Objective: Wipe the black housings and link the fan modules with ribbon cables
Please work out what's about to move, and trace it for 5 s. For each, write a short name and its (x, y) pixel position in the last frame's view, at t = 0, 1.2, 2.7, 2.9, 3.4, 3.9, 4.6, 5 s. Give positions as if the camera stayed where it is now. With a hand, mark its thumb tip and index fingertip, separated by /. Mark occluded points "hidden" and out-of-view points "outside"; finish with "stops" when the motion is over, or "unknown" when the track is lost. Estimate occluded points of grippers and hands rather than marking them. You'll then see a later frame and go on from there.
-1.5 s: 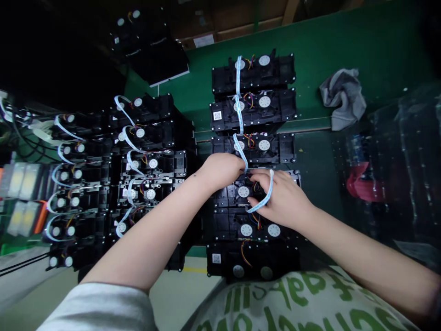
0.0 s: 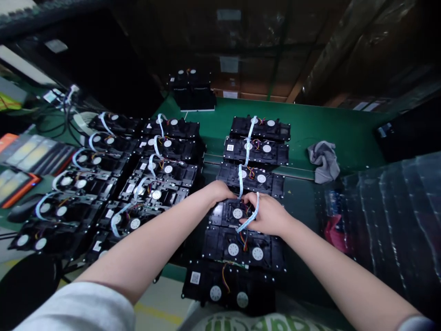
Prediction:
light blue ribbon cable: (253, 215) (255, 218) (235, 209) (235, 208) (234, 210) (235, 211) (240, 213) (235, 216)
right hand: (244, 222)/(245, 205) (246, 222)/(246, 206) (253, 217)/(249, 203) (253, 216)/(249, 203) (253, 217)/(249, 203) (253, 218)/(249, 204) (248, 211)/(240, 199) (240, 219)/(233, 208)

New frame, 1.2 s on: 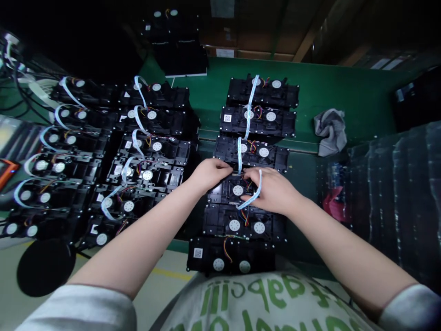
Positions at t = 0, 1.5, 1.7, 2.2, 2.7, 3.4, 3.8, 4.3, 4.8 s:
light blue ribbon cable: (256, 194) (234, 186) (233, 185) (233, 187) (234, 188) (239, 190) (234, 193) (235, 191) (236, 188)
right hand: (245, 199)/(245, 182) (252, 193)/(248, 179) (253, 193)/(249, 179) (253, 193)/(248, 180) (253, 194)/(248, 180) (247, 187)/(239, 176) (239, 196)/(231, 185) (240, 200)/(233, 182) (241, 199)/(233, 180)

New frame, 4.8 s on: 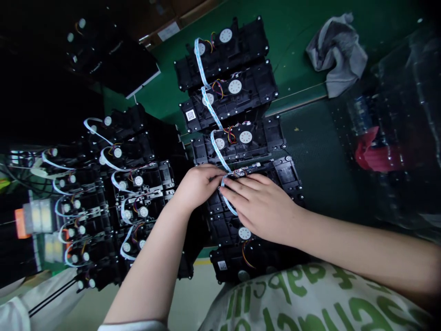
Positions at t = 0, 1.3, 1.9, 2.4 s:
light blue ribbon cable: (227, 200) (228, 196) (230, 187) (230, 187)
black fan module: (252, 185) (252, 185) (249, 182) (250, 175)
left hand: (223, 177)/(228, 177) (226, 174)/(224, 177) (217, 198)/(216, 192) (210, 205)/(208, 194)
right hand: (237, 209)/(222, 190) (243, 208)/(226, 189) (285, 179)/(280, 169) (296, 185)/(294, 169)

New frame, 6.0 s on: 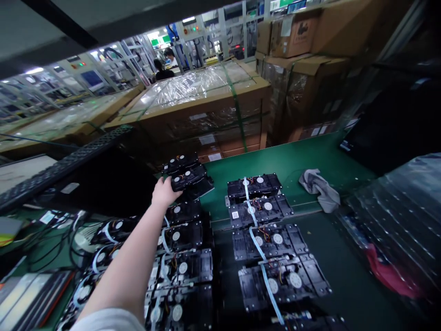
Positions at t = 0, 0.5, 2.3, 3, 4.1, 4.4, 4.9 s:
left hand: (182, 192)/(171, 177) (173, 212)/(161, 200) unknown

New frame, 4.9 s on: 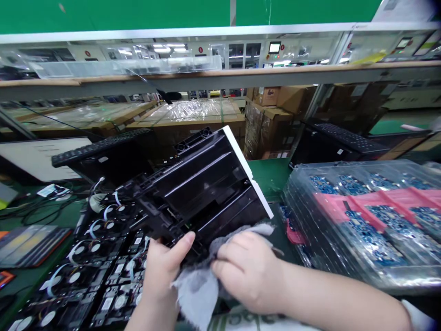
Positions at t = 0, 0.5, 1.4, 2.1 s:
gray cloth: (207, 280) (224, 191) (275, 194) (259, 192)
black housing with white edge: (198, 198) (187, 188) (163, 148) (185, 175)
left hand: (193, 229)/(178, 211) (190, 216)/(173, 201) (161, 160)/(143, 149) (177, 176)/(178, 168)
right hand: (227, 272)/(216, 267) (232, 201)/(229, 195) (275, 185)/(277, 187) (262, 198)/(265, 188)

